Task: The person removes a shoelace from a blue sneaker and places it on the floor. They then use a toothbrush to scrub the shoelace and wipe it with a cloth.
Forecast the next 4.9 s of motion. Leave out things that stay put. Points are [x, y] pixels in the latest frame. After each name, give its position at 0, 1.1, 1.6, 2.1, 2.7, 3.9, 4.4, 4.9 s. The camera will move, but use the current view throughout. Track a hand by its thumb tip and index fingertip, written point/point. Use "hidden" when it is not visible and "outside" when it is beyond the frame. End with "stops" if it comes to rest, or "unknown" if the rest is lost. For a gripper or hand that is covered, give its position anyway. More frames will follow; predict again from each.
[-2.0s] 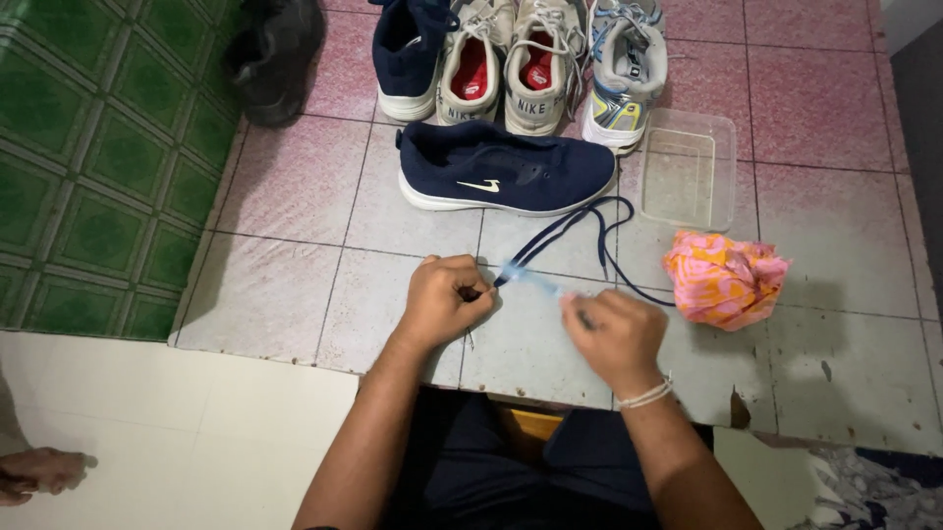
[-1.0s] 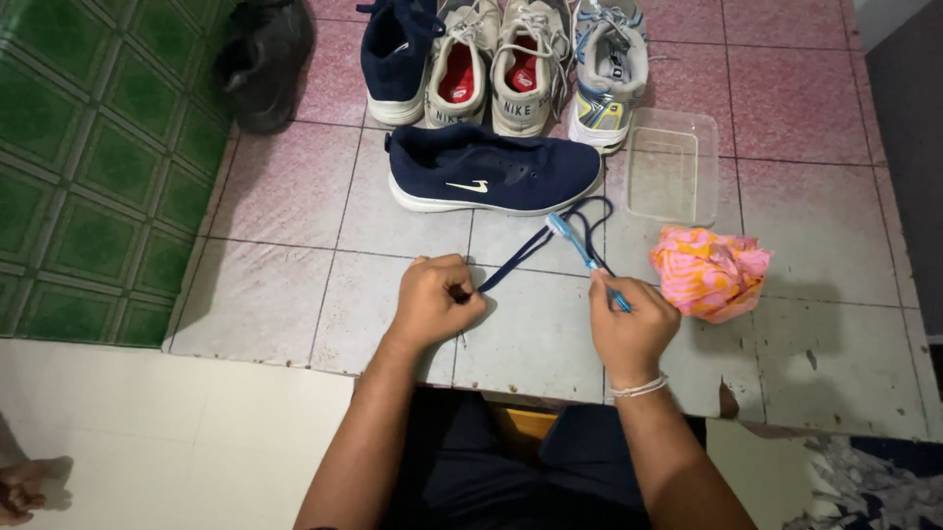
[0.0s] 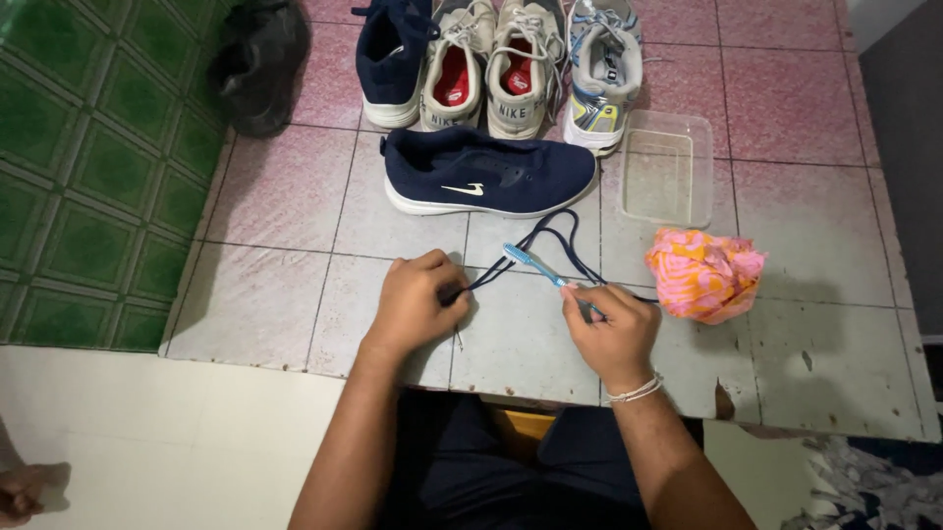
blue toothbrush: [550, 275] [576, 259] [538, 286] [567, 264] [540, 289] [570, 272] [532, 295] [563, 274]
navy shoelace: [519, 247] [506, 263] [508, 259] [503, 265] stops
right hand: [570, 285]/[572, 297] [593, 275]/[593, 287] [563, 294]/[565, 310] [583, 280]/[583, 294] [562, 295]/[563, 313] [584, 283]/[585, 299] [554, 302]/[555, 311] [587, 287]/[593, 292]

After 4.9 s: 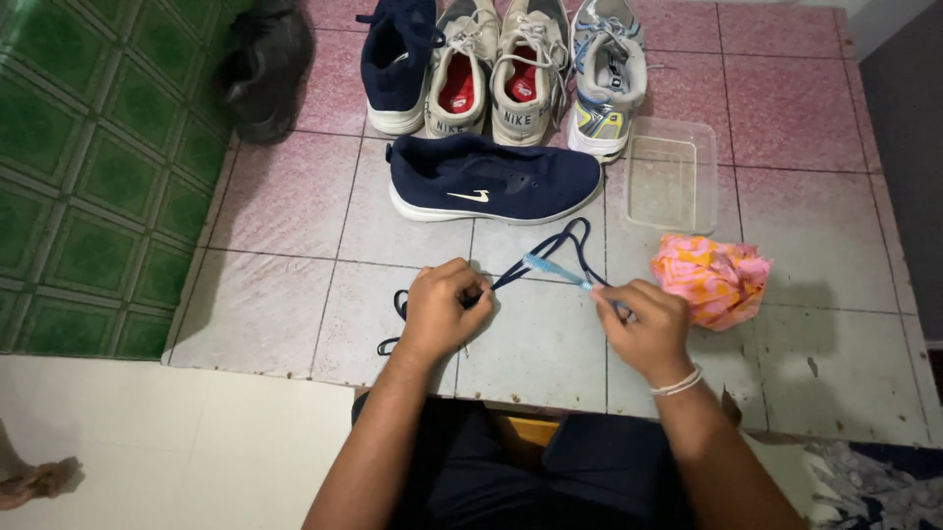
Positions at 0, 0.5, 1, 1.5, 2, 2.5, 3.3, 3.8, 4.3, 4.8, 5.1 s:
blue toothbrush: [572, 280] [572, 286] [553, 296] [585, 260] [570, 279] [541, 299] [575, 274] [592, 264] [566, 283] [556, 291] [567, 282]
left hand: [488, 292]/[485, 293] [490, 292]/[486, 290] [494, 301]/[489, 297] [494, 302]/[487, 299] [494, 302]/[488, 299] [492, 302]/[486, 300] [515, 292]/[501, 266] [502, 282]/[497, 282] stops
right hand: [596, 293]/[602, 298] [601, 290]/[601, 309] [581, 304]/[585, 313] [605, 279]/[607, 289] [594, 287]/[597, 306] [569, 301]/[569, 317] [594, 290]/[597, 293] [615, 284]/[612, 292] [596, 296]/[591, 312] [589, 300]/[583, 312] [597, 293]/[591, 308]

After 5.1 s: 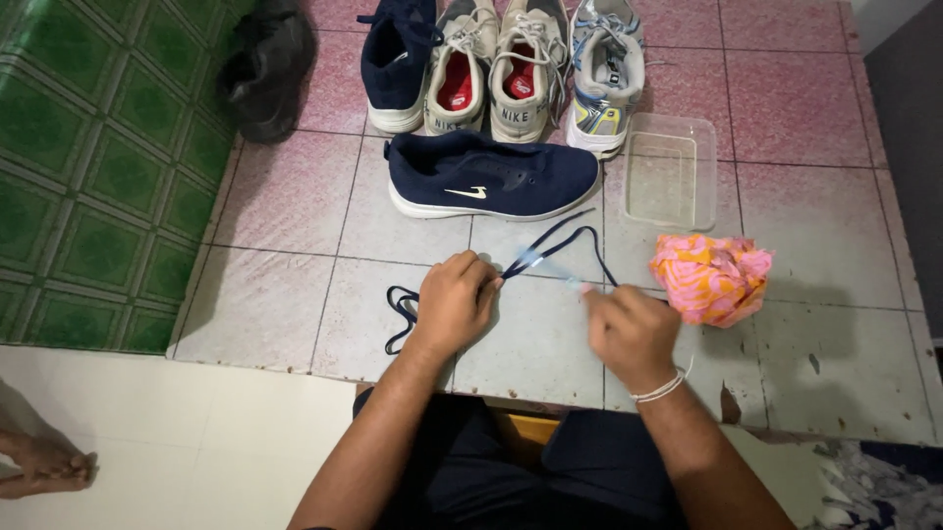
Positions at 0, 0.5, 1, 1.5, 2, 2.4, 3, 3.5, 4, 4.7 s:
blue toothbrush: [567, 277] [556, 289] [593, 260] [605, 252] [607, 249] [609, 247] [581, 264] [604, 255] stops
navy shoelace: [505, 275] [503, 276] [499, 272] [495, 278] [493, 286] stops
left hand: [500, 279]/[493, 279] [496, 280]/[491, 279] [490, 284]/[484, 284] [488, 289]/[481, 288] [488, 301]/[477, 301] [483, 310]/[471, 308] [479, 311]/[468, 311] [480, 313]/[468, 311] [502, 298]/[482, 276] [500, 294]/[490, 280]
right hand: [598, 288]/[592, 304] [585, 294]/[583, 311] [618, 278]/[616, 296] [628, 272]/[624, 284] [626, 270]/[624, 277] [628, 268]/[625, 276] [608, 279]/[605, 298] [621, 271]/[619, 279] [624, 271]/[623, 280] [615, 273]/[619, 281]

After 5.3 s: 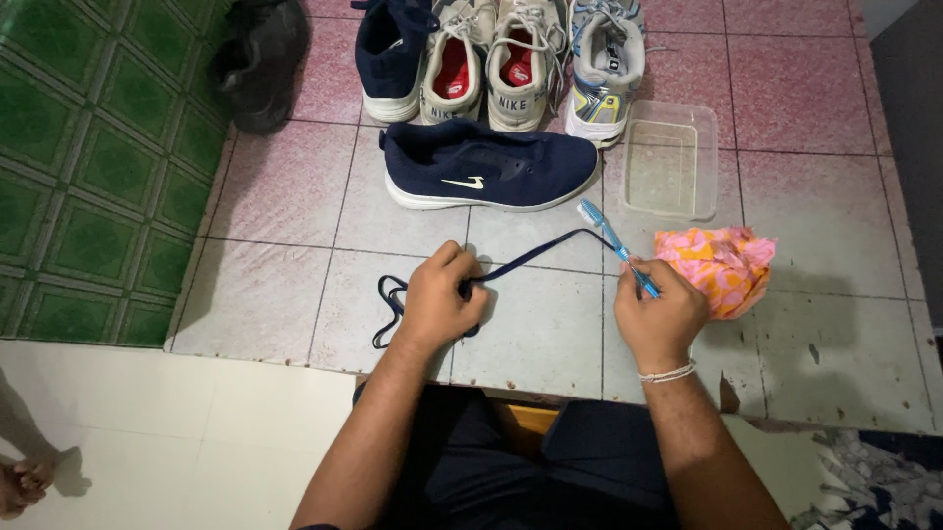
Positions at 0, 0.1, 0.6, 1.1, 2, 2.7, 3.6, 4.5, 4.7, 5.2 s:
blue toothbrush: [619, 249] [619, 249] [595, 253] [536, 241] [643, 193] [595, 232] [566, 262] [605, 265] [603, 266] [572, 269]
pink and orange cloth: [715, 269] [715, 269] [715, 269] [715, 269] [741, 278] [733, 278] stops
left hand: [480, 286]/[479, 278] [493, 289]/[484, 268] [485, 275]/[481, 274] [485, 279]/[482, 275] [484, 278]/[479, 274] [456, 278]/[449, 271] [480, 273]/[476, 265] [492, 279]/[480, 260] [492, 275]/[487, 273] [499, 280]/[490, 274]
right hand: [628, 265]/[630, 272] [628, 265]/[628, 271] [604, 271]/[612, 262] [574, 251]/[560, 236] [656, 225]/[653, 225] [602, 270]/[603, 253] [594, 291]/[580, 275] [620, 288]/[618, 277] [621, 288]/[617, 277] [602, 290]/[593, 286]

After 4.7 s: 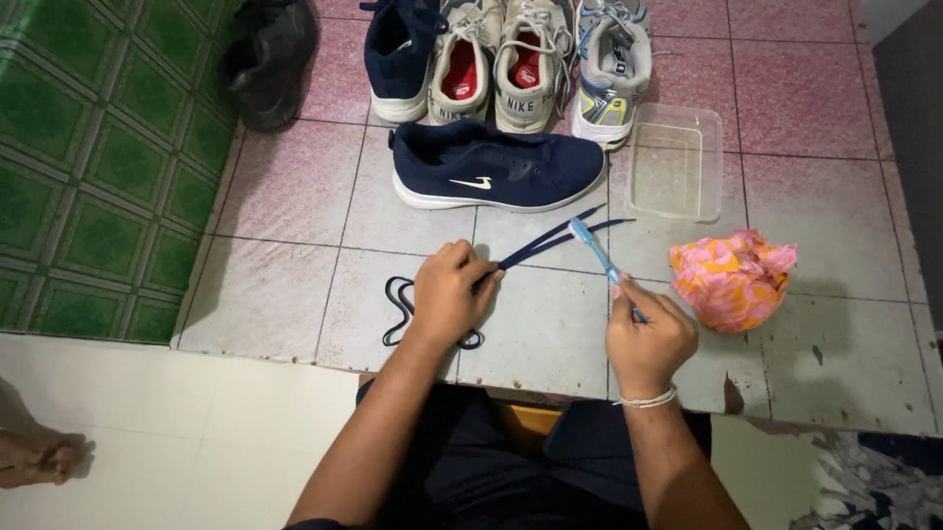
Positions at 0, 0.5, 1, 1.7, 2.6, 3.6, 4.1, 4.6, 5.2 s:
blue toothbrush: [607, 265] [577, 267] [597, 255] [597, 260] [596, 257] [633, 268] [603, 267] [592, 273] [618, 261]
navy shoelace: [494, 269] [490, 276] [492, 275] [486, 282] [500, 273] [510, 266] stops
left hand: [496, 273]/[491, 271] [504, 278]/[494, 272] [498, 278]/[488, 282] [501, 292]/[493, 259] [520, 269]/[518, 268] [526, 270]/[528, 241] [531, 267]/[532, 237] [529, 267]/[526, 266] [525, 269]/[526, 266]
right hand: [625, 287]/[621, 276] [606, 289]/[597, 284] [621, 275]/[609, 281] [612, 280]/[609, 277] [620, 271]/[616, 277] [655, 285]/[652, 282] [624, 284]/[621, 284] [620, 286]/[616, 294] [640, 278]/[635, 282]

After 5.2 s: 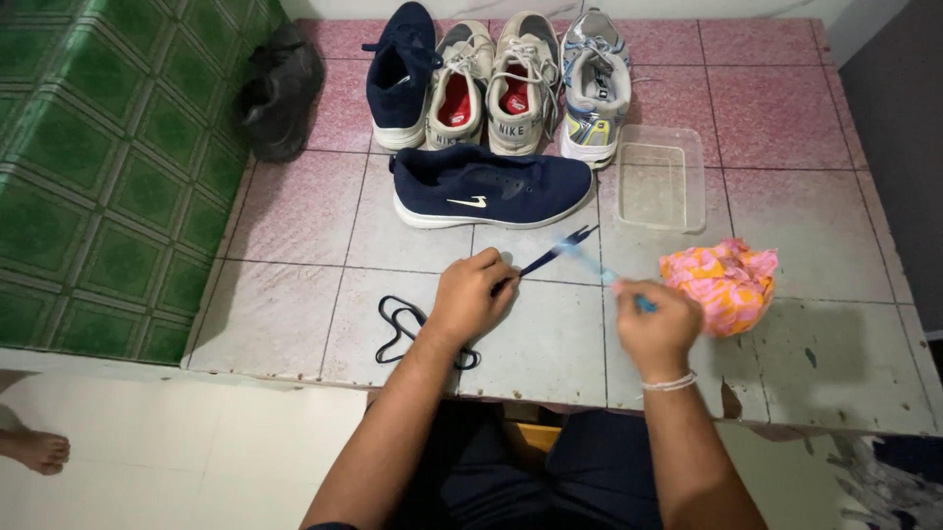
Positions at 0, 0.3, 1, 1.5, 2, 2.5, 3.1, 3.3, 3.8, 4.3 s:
blue toothbrush: [603, 274] [624, 263] [600, 260] [584, 285] [610, 262] [578, 282] [612, 266] [603, 270] [600, 273] [566, 293]
right hand: [625, 289]/[620, 293] [640, 284]/[636, 281] [615, 282]/[613, 280] [600, 295]/[596, 298] [627, 285]/[627, 280] [597, 294]/[593, 298] [626, 286]/[624, 285] [621, 292]/[617, 290] [614, 291]/[611, 291] [594, 302]/[590, 305]

